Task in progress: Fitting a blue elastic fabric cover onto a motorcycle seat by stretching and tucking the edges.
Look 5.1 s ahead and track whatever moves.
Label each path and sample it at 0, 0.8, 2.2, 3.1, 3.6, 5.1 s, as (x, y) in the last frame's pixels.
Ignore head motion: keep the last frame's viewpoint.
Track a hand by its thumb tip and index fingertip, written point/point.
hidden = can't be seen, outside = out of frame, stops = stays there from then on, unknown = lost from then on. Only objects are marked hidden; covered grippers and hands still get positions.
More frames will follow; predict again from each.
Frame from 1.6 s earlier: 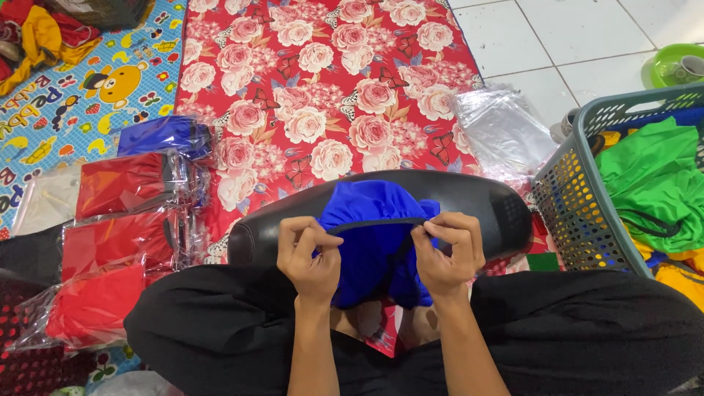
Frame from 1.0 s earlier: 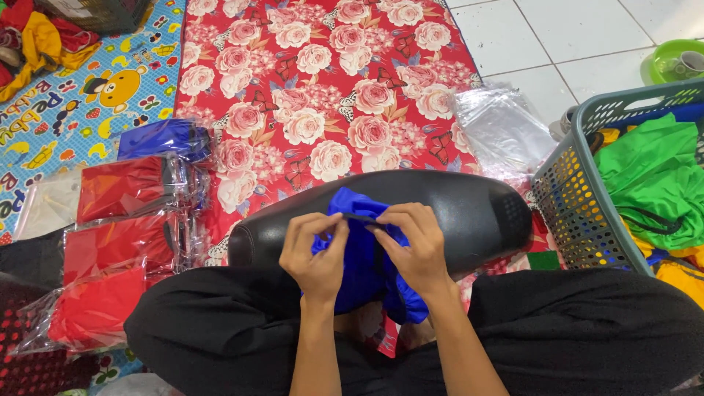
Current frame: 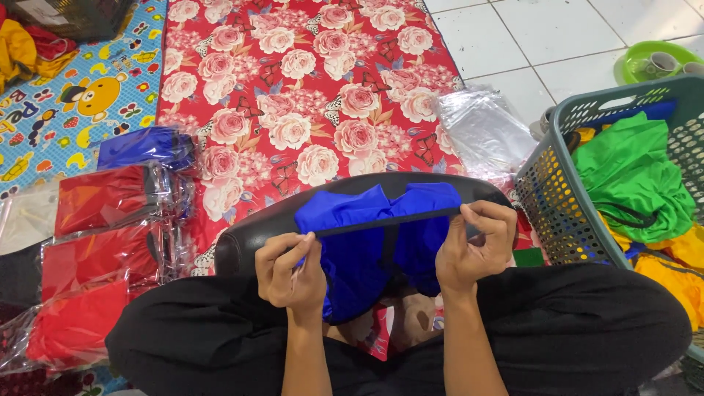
blue elastic seat cover with black trim: (380, 242) (374, 275) (376, 269) (375, 250) (378, 254) (372, 265)
left hand: (307, 226)/(310, 232) (321, 227)/(331, 242) (373, 237)/(372, 233) (313, 225)/(322, 232) (331, 221)/(332, 222) (378, 248)/(364, 224)
right hand: (464, 198)/(461, 209) (411, 235)/(411, 244) (392, 227)/(391, 229) (450, 204)/(442, 215) (442, 205)/(439, 206) (395, 213)/(396, 217)

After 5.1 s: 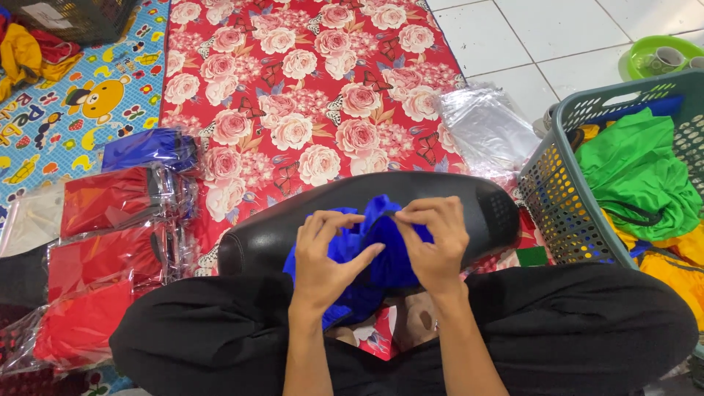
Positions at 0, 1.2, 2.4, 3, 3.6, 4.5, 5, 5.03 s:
blue elastic seat cover with black trim: (372, 262) (375, 246) (372, 260) (368, 262) (372, 247) (367, 260) stops
left hand: (378, 245)/(364, 221) (314, 218)/(324, 220) (340, 222)/(339, 240) (380, 244)/(372, 224) (328, 218)/(334, 219) (339, 222)/(346, 220) (326, 216)/(334, 228) (326, 216)/(334, 228)
right hand: (394, 209)/(395, 213) (446, 190)/(447, 203) (414, 209)/(416, 231) (388, 220)/(385, 223) (424, 200)/(419, 203) (403, 214)/(397, 217) (418, 200)/(414, 227) (417, 200)/(414, 227)

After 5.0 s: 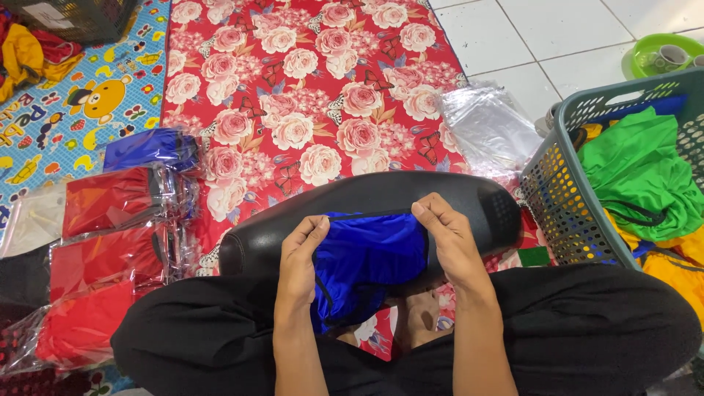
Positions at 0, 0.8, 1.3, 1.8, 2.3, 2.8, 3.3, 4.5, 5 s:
blue elastic seat cover with black trim: (367, 262) (364, 270) (362, 262) (363, 247) (363, 244) (356, 260) (357, 264) (371, 263) (363, 257)
left hand: (325, 218)/(334, 230) (372, 243)/(359, 235) (343, 225)/(345, 227) (318, 212)/(315, 219) (317, 209)/(312, 217) (327, 226)/(334, 240) (338, 227)/(339, 233) (327, 221)/(333, 229) (299, 221)/(297, 228)
right hand: (417, 201)/(414, 228) (394, 223)/(391, 230) (399, 211)/(396, 217) (429, 194)/(423, 198) (431, 193)/(428, 199) (406, 207)/(402, 225) (398, 215)/(394, 226) (425, 202)/(419, 205) (439, 207)/(428, 208)

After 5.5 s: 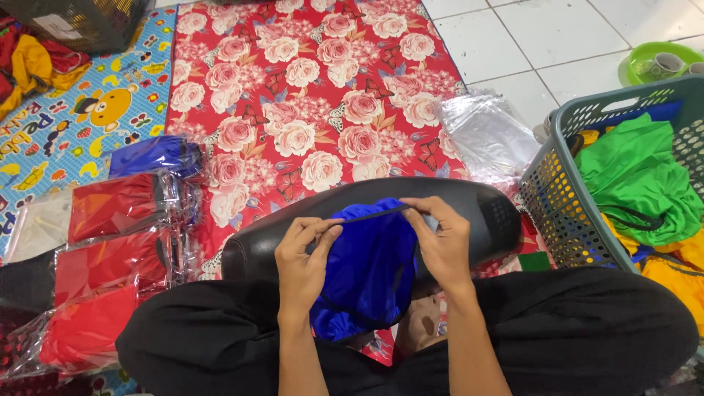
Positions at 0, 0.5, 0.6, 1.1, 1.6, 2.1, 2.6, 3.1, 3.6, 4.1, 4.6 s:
blue elastic seat cover with black trim: (365, 266) (365, 264) (365, 264) (369, 267) (368, 271) (379, 253) (380, 248) (383, 252) (379, 262) (375, 266) (377, 268)
left hand: (338, 225)/(341, 223) (314, 216)/(322, 237) (317, 215)/(324, 237) (351, 248)/(352, 232) (352, 230)/(354, 229) (329, 227)/(332, 225) (299, 230)/(304, 229) (325, 218)/(329, 209) (322, 222)/(336, 235) (324, 225)/(335, 240) (364, 243)/(360, 222)
right hand: (407, 209)/(401, 204) (408, 205)/(407, 226) (406, 206)/(406, 228) (403, 209)/(400, 211) (380, 221)/(375, 227) (422, 208)/(420, 213) (439, 202)/(439, 208) (409, 208)/(413, 205) (418, 205)/(417, 230) (405, 214)/(399, 234) (379, 230)/(364, 221)

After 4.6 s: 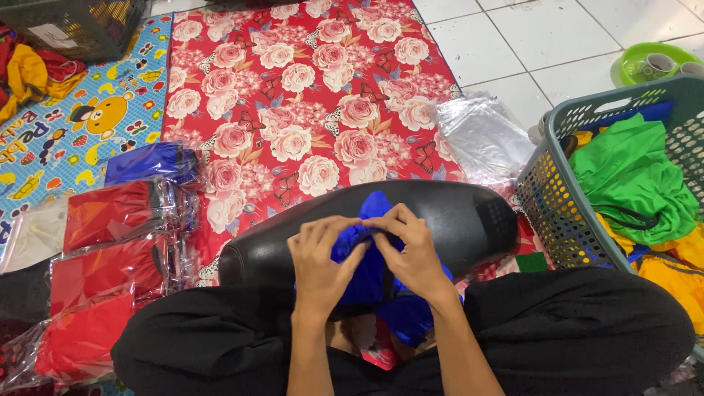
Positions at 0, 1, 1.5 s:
blue elastic seat cover with black trim: (374, 271) (377, 234) (377, 237)
left hand: (361, 245)/(357, 224) (315, 222)/(317, 222) (315, 221)/(316, 222)
right hand: (376, 232)/(361, 223) (436, 198)/(430, 205) (442, 199)/(438, 207)

